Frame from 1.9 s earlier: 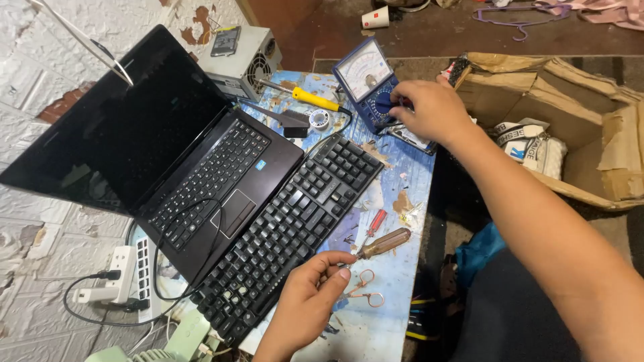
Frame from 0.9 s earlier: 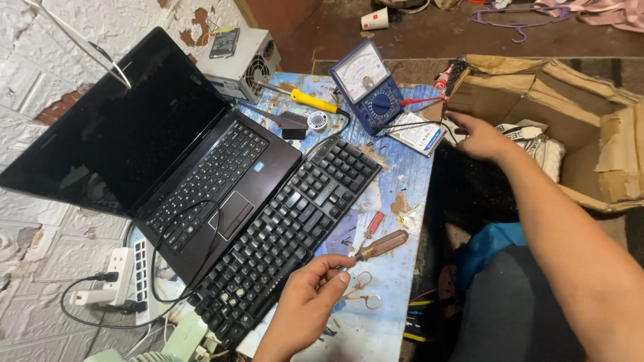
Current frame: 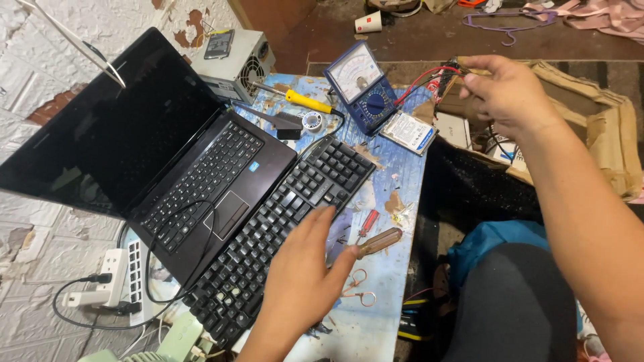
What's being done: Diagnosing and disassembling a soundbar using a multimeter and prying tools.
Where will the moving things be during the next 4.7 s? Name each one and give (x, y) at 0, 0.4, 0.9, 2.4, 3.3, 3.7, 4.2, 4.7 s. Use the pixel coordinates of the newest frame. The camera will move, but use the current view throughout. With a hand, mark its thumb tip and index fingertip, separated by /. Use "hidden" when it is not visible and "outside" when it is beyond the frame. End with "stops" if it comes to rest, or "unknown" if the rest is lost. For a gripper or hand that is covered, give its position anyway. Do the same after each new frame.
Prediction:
red-tipped test probe with red lead: hidden hidden hidden (589, 78) (432, 181) (491, 99) (423, 95) hidden
black-tipped test probe with black lead: hidden hidden hidden hidden (438, 186) (498, 104) (426, 95) hidden
left hand: (353, 247)/(331, 208) (413, 222)/(408, 195) (481, 163)/(485, 138) (414, 114)/(426, 104) (436, 124)/(447, 156) (378, 116)/(368, 142) (390, 132)/(359, 132) (375, 128)/(352, 127)
right hand: (466, 79)/(459, 63) (460, 81)/(449, 57) (426, 94)/(415, 82) (543, 68)/(560, 83) (434, 243)/(431, 200) (463, 95)/(467, 90) (402, 106)/(400, 100) (398, 108)/(397, 99)

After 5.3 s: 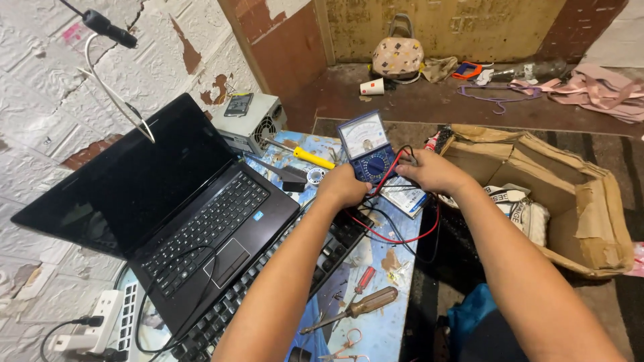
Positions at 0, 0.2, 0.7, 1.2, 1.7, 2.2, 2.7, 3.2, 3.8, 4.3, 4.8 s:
red-tipped test probe with red lead: hidden hidden (433, 224) (391, 262) (401, 267) (382, 274) (377, 273) (383, 273) (377, 278) (362, 276) (365, 281)
black-tipped test probe with black lead: hidden hidden (436, 218) (403, 264) (402, 276) (384, 283) (378, 283) (383, 284) (379, 286) (393, 296) (395, 313)
left hand: (374, 186)/(355, 179) (375, 185)/(356, 180) (354, 181)/(341, 195) (367, 297)/(356, 310) (316, 276)/(322, 271) (330, 302)/(336, 292) (333, 298)/(338, 295) (338, 303)/(344, 296) (340, 302)/(346, 300) (325, 291)/(334, 292) (325, 294)/(335, 296)
right hand: (391, 171)/(388, 166) (389, 169)/(388, 165) (427, 194)/(421, 189) (413, 238)/(389, 237) (389, 274)/(377, 269) (371, 282)/(362, 276) (367, 280)/(357, 275) (374, 277)/(365, 274) (366, 282)/(358, 279) (366, 314)/(384, 299) (372, 305)/(366, 299)

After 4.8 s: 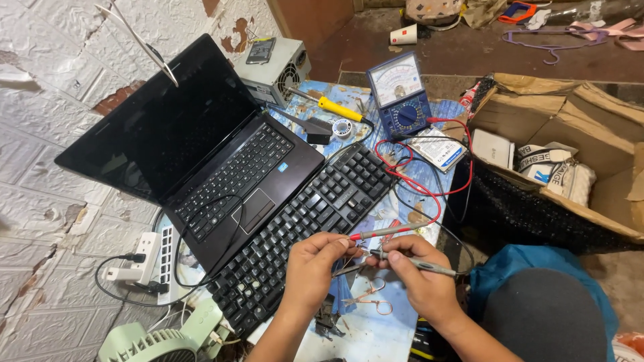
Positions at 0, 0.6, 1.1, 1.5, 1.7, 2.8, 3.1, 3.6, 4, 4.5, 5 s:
black-tipped test probe with black lead: (415, 263) (410, 261) (410, 262) (407, 267) (410, 267) (398, 282) (434, 280) (522, 139) (453, 104) (448, 103) (448, 103)
right hand: (392, 254)/(386, 250) (395, 251)/(377, 245) (376, 258)/(375, 246) (373, 261)/(373, 250) (376, 259)/(379, 248) (363, 265)/(364, 252) (395, 265)/(392, 250) (482, 116)/(492, 106) (426, 101)/(434, 80) stops

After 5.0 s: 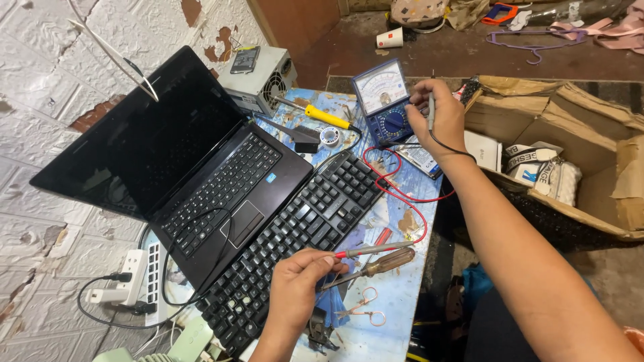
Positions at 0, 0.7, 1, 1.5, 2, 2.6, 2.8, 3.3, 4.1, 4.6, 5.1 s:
blue analog multimeter: (386, 105) (385, 104) (382, 104) (381, 106) (381, 105) (381, 103) (382, 105) (387, 104) (373, 115) stops
black-tipped test probe with black lead: (432, 109) (427, 114) (420, 113) (419, 115) (406, 135) (414, 128) (406, 132) (406, 127) (406, 138) (408, 138) (452, 319)
right hand: (409, 106)/(414, 90) (408, 108)/(411, 97) (405, 110)/(406, 98) (404, 109)/(406, 97) (389, 126)/(393, 119) (396, 117)/(395, 111) (386, 124)/(392, 118) (384, 122)/(389, 113) (383, 135)/(388, 125) (383, 132)/(385, 129) (402, 305)/(396, 285)

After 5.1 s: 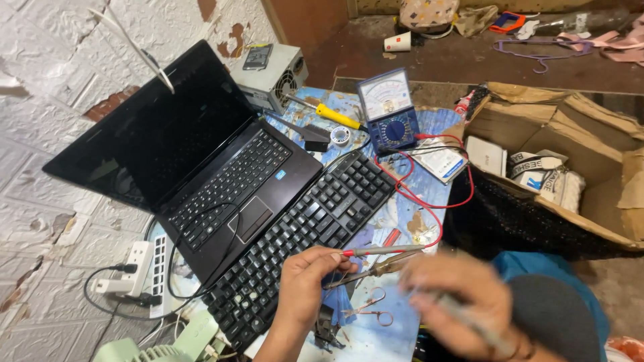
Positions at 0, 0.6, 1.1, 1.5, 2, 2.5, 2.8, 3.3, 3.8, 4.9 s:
red-tipped test probe with red lead: (381, 250) (382, 253) (382, 253) (382, 253) (381, 252) (381, 253) (381, 253) (381, 253) (387, 253) (397, 257)
black-tipped test probe with black lead: (468, 319) (402, 287) (404, 290) (403, 289) (404, 288) (402, 289) (403, 290) (402, 289) (415, 285) (422, 289)
left hand: (338, 257)/(348, 258) (340, 259)/(350, 262) (339, 259)/(350, 261) (339, 259)/(349, 259) (338, 258)/(349, 260) (337, 257)/(348, 259) (338, 258)/(348, 259) (338, 258)/(348, 260) (347, 260)/(354, 260) (352, 268)/(349, 245)
right hand: (417, 303)/(412, 283) (370, 281)/(368, 268) (371, 282)/(370, 270) (370, 282)/(369, 270) (371, 281)/(370, 271) (369, 281)/(368, 270) (369, 281)/(368, 270) (370, 279)/(368, 269) (384, 278)/(381, 262) (392, 280)/(389, 264)

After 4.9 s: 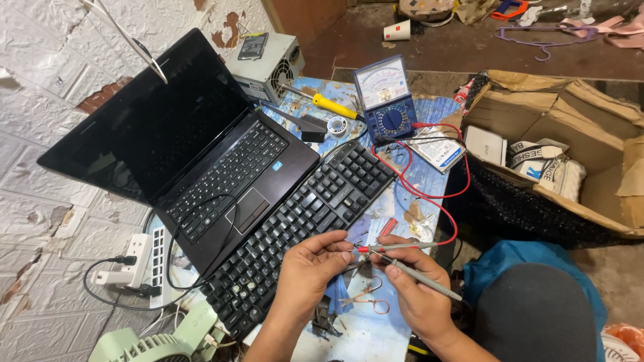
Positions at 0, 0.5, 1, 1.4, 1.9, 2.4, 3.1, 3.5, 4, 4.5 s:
red-tipped test probe with red lead: (395, 246) (384, 257) (376, 256) (374, 255) (372, 256) (372, 256) (371, 257) (372, 258) (369, 261) (370, 256)
black-tipped test probe with black lead: (421, 278) (421, 292) (384, 263) (384, 263) (386, 265) (383, 265) (383, 267) (385, 267) (403, 259) (403, 263)
tiny electronic component with wire legs: (348, 252) (341, 250) (335, 253) (335, 252) (336, 254) (335, 253) (334, 254) (334, 255) (347, 252) (343, 251)
left hand: (351, 257)/(348, 235) (342, 250)/(339, 235) (343, 258)/(334, 229) (346, 258)/(337, 230) (346, 258)/(337, 232) (347, 259)/(339, 232) (344, 259)/(339, 233) (346, 258)/(338, 234) (346, 255)/(337, 235) (341, 253)/(333, 229)
right hand: (390, 268)/(388, 253) (382, 292)/(378, 279) (345, 262)/(344, 253) (346, 260)/(342, 249) (347, 262)/(346, 254) (345, 261)/(341, 250) (343, 263)/(341, 252) (346, 262)/(341, 252) (366, 258)/(360, 245) (365, 253)/(362, 240)

